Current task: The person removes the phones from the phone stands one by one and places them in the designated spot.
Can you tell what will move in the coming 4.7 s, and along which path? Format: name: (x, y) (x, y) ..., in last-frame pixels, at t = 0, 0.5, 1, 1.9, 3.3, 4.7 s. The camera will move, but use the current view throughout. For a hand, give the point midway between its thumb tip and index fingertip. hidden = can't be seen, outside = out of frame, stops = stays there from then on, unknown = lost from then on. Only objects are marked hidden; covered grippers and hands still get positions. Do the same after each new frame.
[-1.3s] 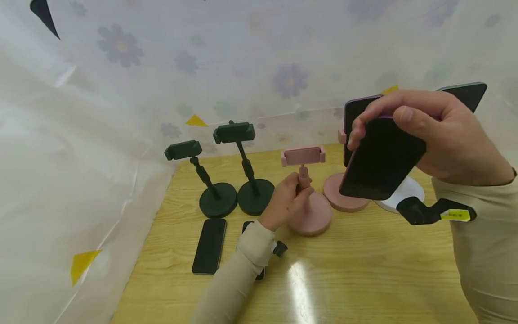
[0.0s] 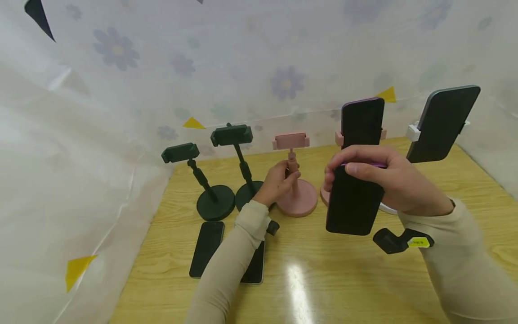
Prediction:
black smartphone with purple edge: (355, 199) (337, 216) (315, 238) (304, 255) stops
left hand: (301, 168) (297, 169) (277, 186) (273, 197) (278, 210) (285, 210)
right hand: (341, 168) (321, 187) (296, 213) (295, 222) (289, 227) (288, 227)

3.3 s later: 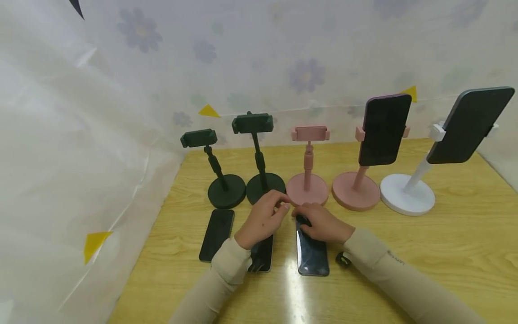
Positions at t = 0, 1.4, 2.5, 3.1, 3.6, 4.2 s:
black smartphone with purple edge: (312, 246) (315, 244) (316, 242) (329, 248) stops
left hand: (291, 203) (298, 203) (293, 204) (301, 204) (328, 198) (357, 177)
right hand: (299, 221) (299, 221) (305, 217) (323, 210) (358, 201) (390, 184)

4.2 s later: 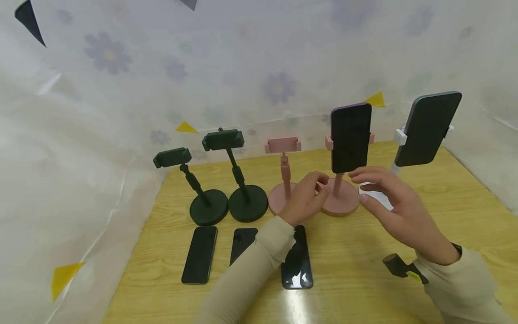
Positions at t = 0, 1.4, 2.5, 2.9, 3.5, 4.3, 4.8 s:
black smartphone with purple edge: (350, 139) (350, 139) (349, 161) (352, 168) (355, 182) stops
pink phone stand: (339, 175) (339, 176) (340, 193) (342, 200) (344, 211) stops
left hand: (332, 183) (352, 168) (364, 185) unknown
right hand: (358, 190) (375, 188) (392, 175) (395, 154) (354, 152) (340, 155) (339, 160)

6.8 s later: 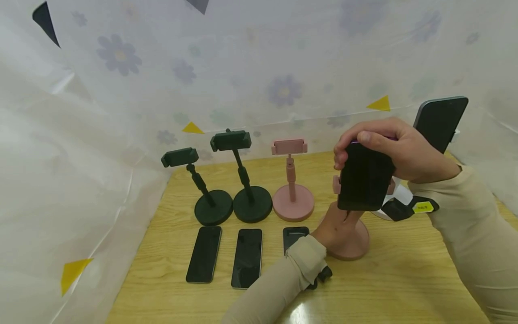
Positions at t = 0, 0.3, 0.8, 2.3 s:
right hand: (352, 145) (352, 143) (352, 141) (354, 133)

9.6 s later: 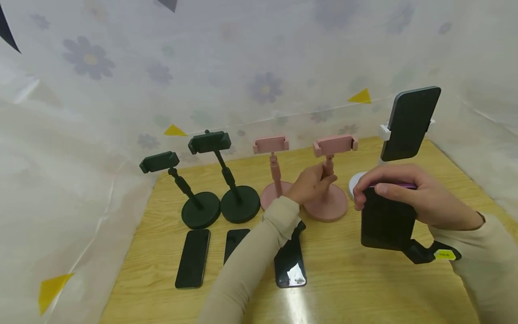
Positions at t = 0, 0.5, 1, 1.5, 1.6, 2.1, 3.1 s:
black smartphone with purple edge: (388, 217) (372, 229) (346, 239) (338, 248) (337, 249) (328, 251) (335, 253)
left hand: (336, 177) (335, 174) (313, 188) (309, 200) (308, 201) (306, 206) (302, 208)
right hand: (370, 189) (352, 201) (326, 213) (320, 217) (320, 218) (316, 222) (319, 229)

